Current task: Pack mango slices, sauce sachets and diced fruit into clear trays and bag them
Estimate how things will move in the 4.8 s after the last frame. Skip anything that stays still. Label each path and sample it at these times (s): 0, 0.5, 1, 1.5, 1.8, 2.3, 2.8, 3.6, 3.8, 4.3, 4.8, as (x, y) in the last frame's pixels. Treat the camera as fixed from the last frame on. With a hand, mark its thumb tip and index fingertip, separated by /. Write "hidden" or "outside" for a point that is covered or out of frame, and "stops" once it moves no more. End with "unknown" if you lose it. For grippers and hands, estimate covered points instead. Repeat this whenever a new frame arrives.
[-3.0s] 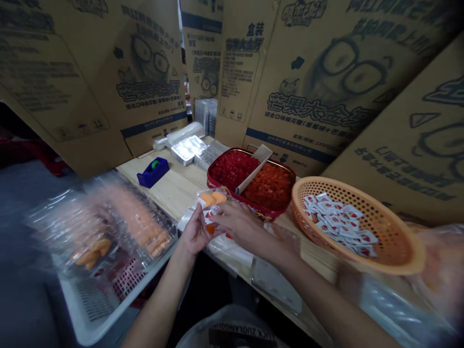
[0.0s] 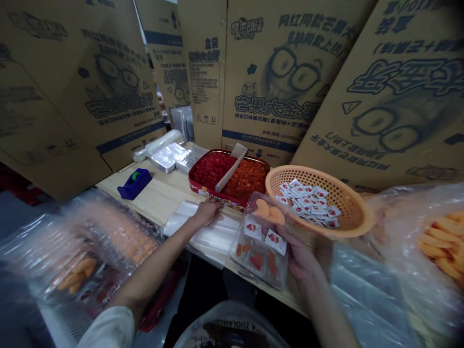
clear tray filled with fruit and sachets: (262, 240) (267, 239) (272, 239) (300, 191) (286, 182) (288, 185) (286, 185) (268, 191) (268, 196) (250, 214) (240, 234)
clear plastic tray lid: (262, 239) (267, 238) (271, 238) (299, 190) (287, 181) (289, 184) (288, 185) (270, 190) (270, 195) (252, 214) (241, 234)
clear plastic bag: hidden (207, 226) (209, 225) (232, 228) (241, 243) (246, 253) (254, 259) (240, 253) (236, 256) (258, 285) (246, 305)
right hand: (274, 227)/(273, 223) (281, 228)/(282, 225) (290, 226)/(290, 221) (325, 190)/(323, 184) (313, 179)/(308, 174) (312, 185)/(310, 181) (310, 187)/(305, 183) (289, 194)/(290, 188) (287, 197)/(287, 188) (272, 203)/(269, 194) (265, 202)/(268, 184)

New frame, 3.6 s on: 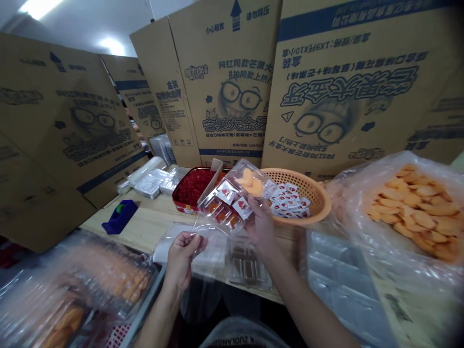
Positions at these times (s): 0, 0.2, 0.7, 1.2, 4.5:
clear tray filled with fruit and sachets: (233, 198) (234, 203) (221, 222) (215, 241) hidden
clear plastic tray lid: (233, 197) (234, 202) (221, 221) (215, 240) hidden
clear plastic bag: (205, 256) (204, 259) (207, 273) (209, 284) hidden
left hand: (201, 236)/(196, 237) (198, 236)/(192, 238) (203, 235)/(205, 235) (197, 232)/(200, 229) (255, 226)/(263, 212)
right hand: (248, 197)/(250, 192) (247, 200)/(248, 193) (235, 208)/(234, 201) (229, 208)/(233, 192) unknown

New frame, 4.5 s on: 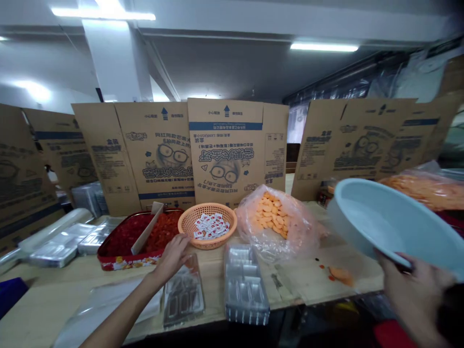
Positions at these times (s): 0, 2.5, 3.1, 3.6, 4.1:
light blue plastic basin: (402, 232) (159, 135) (135, 104) (148, 108) (216, 196)
clear container of sauce sachets: hidden (154, 83) (137, 72) (112, 88) (178, 188)
left hand: (187, 254)/(193, 240) (147, 94)/(147, 68) (131, 84)/(124, 53) (95, 102)/(80, 54) (159, 201)/(170, 177)
right hand: (377, 251)/(388, 254) (176, 138)/(176, 137) (143, 111)/(147, 109) (156, 123)/(152, 120) (225, 204)/(221, 211)

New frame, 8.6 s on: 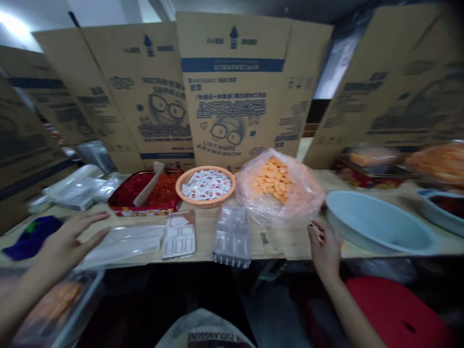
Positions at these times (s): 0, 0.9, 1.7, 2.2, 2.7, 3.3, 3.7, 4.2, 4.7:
clear compartment tray: (233, 233) (228, 233) (215, 232) (195, 223) (194, 218) (208, 235) (201, 231) (193, 229) (190, 230)
pair of mango slices: hidden hidden hidden hidden (262, 179) (208, 208) (206, 213) (196, 211) (190, 211)
left hand: (113, 226)/(115, 215) (217, 265)/(222, 246) (208, 240)/(206, 218) (193, 218)/(198, 218) (194, 212)/(199, 214) (200, 231)/(206, 216) (196, 229)/(200, 218) (186, 225)/(189, 218) (181, 228)/(183, 219)
right hand: (309, 228)/(309, 222) (225, 208)/(224, 211) (213, 198)/(211, 198) (263, 183)/(261, 180) (262, 179)/(261, 181) (210, 201)/(207, 206) (232, 183)/(230, 184) unknown

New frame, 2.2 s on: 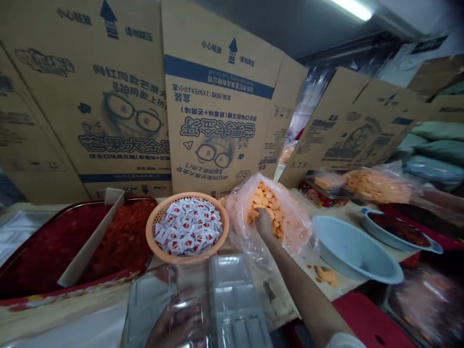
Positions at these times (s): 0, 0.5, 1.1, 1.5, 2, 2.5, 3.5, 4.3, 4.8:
clear compartment tray: (187, 307) (186, 298) (218, 341) (202, 328) (185, 318) (180, 324) (156, 344) (134, 334) (137, 339)
pair of mango slices: hidden (255, 209) (220, 298) (206, 288) (186, 283) (178, 286) (144, 303) (116, 300) (111, 304)
mango slice: hidden hidden hidden hidden hidden (252, 212) (160, 290) (136, 288) (132, 291)
white and red sauce sachet: hidden hidden hidden hidden hidden hidden hidden (187, 236) (123, 328)
left hand: (191, 313)/(190, 290) (190, 298)/(191, 284) outside/(207, 295) (201, 346)/(195, 294) (179, 333)/(172, 291) (169, 344)/(164, 296) outside/(143, 317) outside/(115, 314) outside/(123, 310)
right hand: (257, 215)/(253, 210) (255, 209)/(254, 212) (221, 282)/(217, 293) (235, 229)/(231, 229) unknown

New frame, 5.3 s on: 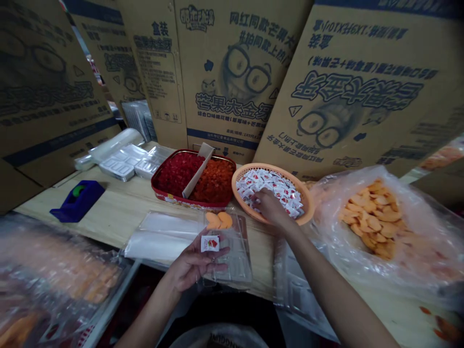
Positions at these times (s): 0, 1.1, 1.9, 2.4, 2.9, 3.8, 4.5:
clear compartment tray: (220, 246) (179, 236) (151, 251) (146, 234) (149, 217) (147, 210) (149, 208)
pair of mango slices: (213, 221) (165, 221) (132, 237) (126, 223) (131, 208) (128, 202) (130, 199)
mango slice: (225, 219) (177, 215) (146, 229) (139, 215) (142, 200) (138, 194) (140, 192)
white and red sauce sachet: (210, 244) (167, 243) (138, 257) (135, 238) (139, 220) (135, 214) (138, 212)
white and red sauce sachet: (254, 199) (188, 231) (160, 242) (155, 224) (156, 209) (153, 202) (155, 200)
orange diced fruit pieces: hidden (208, 188) (212, 188) (169, 216) (167, 220) (164, 211) (166, 210)
left hand: (208, 261)/(211, 227) (165, 256)/(163, 227) (140, 275)/(136, 240) (138, 254)/(131, 224) (141, 233)/(134, 210) (139, 225)/(131, 206) (142, 221)/(133, 202)
right hand: (256, 203)/(253, 203) (209, 199)/(206, 191) (211, 190)/(211, 188) (168, 221)/(174, 216) (169, 197)/(172, 199) (181, 164)/(178, 166) (189, 166)/(186, 166)

